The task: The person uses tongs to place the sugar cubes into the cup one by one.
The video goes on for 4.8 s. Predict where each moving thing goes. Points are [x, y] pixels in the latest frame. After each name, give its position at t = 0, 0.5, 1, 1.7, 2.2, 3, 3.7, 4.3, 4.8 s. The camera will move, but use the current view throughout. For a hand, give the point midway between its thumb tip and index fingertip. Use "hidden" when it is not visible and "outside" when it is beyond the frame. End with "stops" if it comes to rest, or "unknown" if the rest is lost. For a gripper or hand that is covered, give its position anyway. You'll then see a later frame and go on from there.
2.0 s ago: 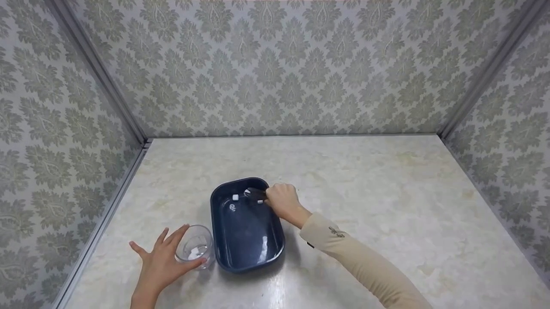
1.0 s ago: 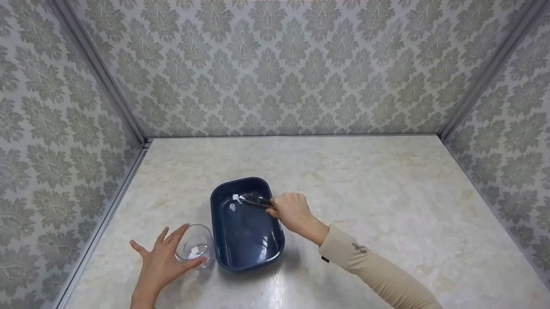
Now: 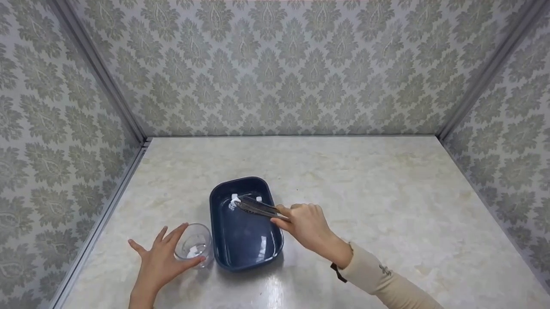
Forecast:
metal tongs: [264, 210] [255, 215] [238, 227] [221, 233] [212, 236] [216, 233] [225, 232] [231, 233] [236, 234]
white sugar cube: [235, 202] [221, 205] [200, 217] [184, 232] hidden hidden hidden hidden hidden
right hand: [268, 214] [261, 219] [244, 231] [226, 235] [222, 235] [226, 233] [234, 232] [239, 233] [241, 233]

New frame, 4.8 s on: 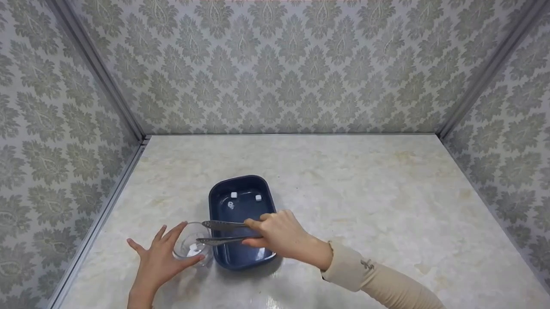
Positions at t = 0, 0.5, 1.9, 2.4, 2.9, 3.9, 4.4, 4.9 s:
metal tongs: [235, 233] [244, 224] [264, 173] [263, 168] [262, 170] [261, 183] [260, 190] [259, 192]
right hand: [240, 232] [246, 225] [266, 182] [268, 178] [266, 178] [264, 184] stops

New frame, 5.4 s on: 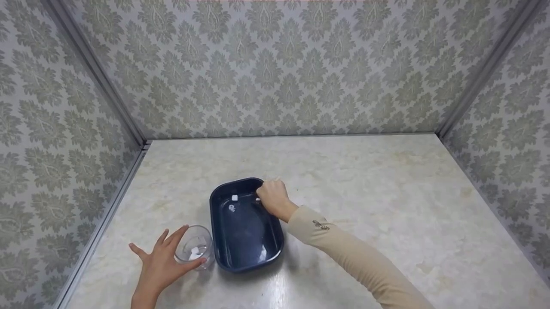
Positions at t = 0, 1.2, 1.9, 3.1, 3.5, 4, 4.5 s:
metal tongs: [259, 197] [262, 197] [260, 198] [254, 202] [247, 203] [231, 206] [208, 223]
white sugar cube: [258, 199] [257, 197] [250, 196] [233, 198] [224, 197] [211, 202] [186, 221]
right hand: [261, 192] [267, 193] [264, 200] [264, 210] [254, 207] [239, 211] [217, 224]

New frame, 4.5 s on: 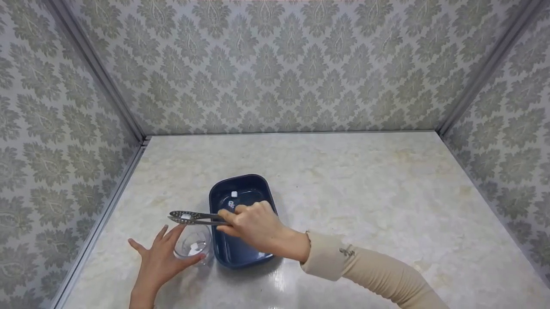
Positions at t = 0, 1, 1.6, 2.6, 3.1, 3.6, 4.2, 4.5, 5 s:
metal tongs: [207, 219] [210, 228] [213, 228] [220, 225] [227, 219] [237, 213] [250, 197] [252, 190] [249, 186]
white sugar cube: [186, 216] [201, 244] hidden hidden hidden hidden hidden hidden hidden
right hand: [216, 220] [218, 227] [222, 227] [225, 223] [232, 219] [242, 214] [253, 199] [254, 191] [248, 187]

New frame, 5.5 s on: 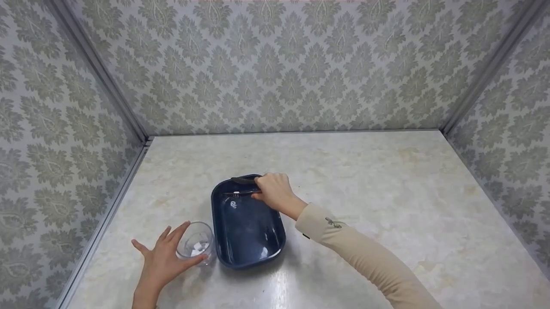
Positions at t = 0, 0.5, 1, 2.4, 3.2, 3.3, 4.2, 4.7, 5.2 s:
metal tongs: [249, 188] [248, 188] [246, 191] [247, 194] [258, 202] [260, 204] [269, 217] [277, 214] [276, 200]
white sugar cube: [236, 195] [236, 195] [236, 195] [238, 192] [246, 202] [247, 203] [249, 215] [252, 208] [247, 191]
right hand: [253, 192] [252, 194] [249, 194] [253, 192] [265, 204] [266, 205] [276, 220] [283, 218] [282, 205]

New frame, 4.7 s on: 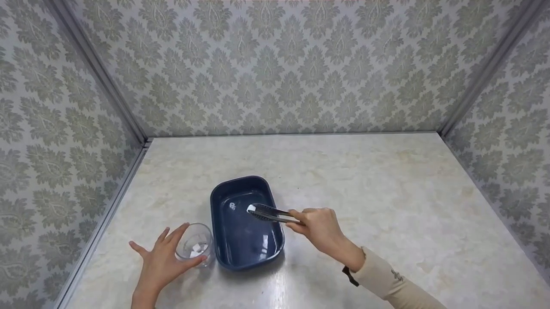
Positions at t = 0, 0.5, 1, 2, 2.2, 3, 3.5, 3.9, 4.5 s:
metal tongs: [276, 215] [275, 201] [247, 195] [211, 220] [211, 225] [213, 239] [214, 236] [217, 237] [228, 241]
white sugar cube: [251, 209] [247, 191] [214, 186] [177, 219] [180, 224] [188, 239] hidden hidden hidden
right hand: [282, 219] [281, 206] [256, 200] [216, 221] [216, 224] [221, 237] [219, 233] [221, 234] [232, 239]

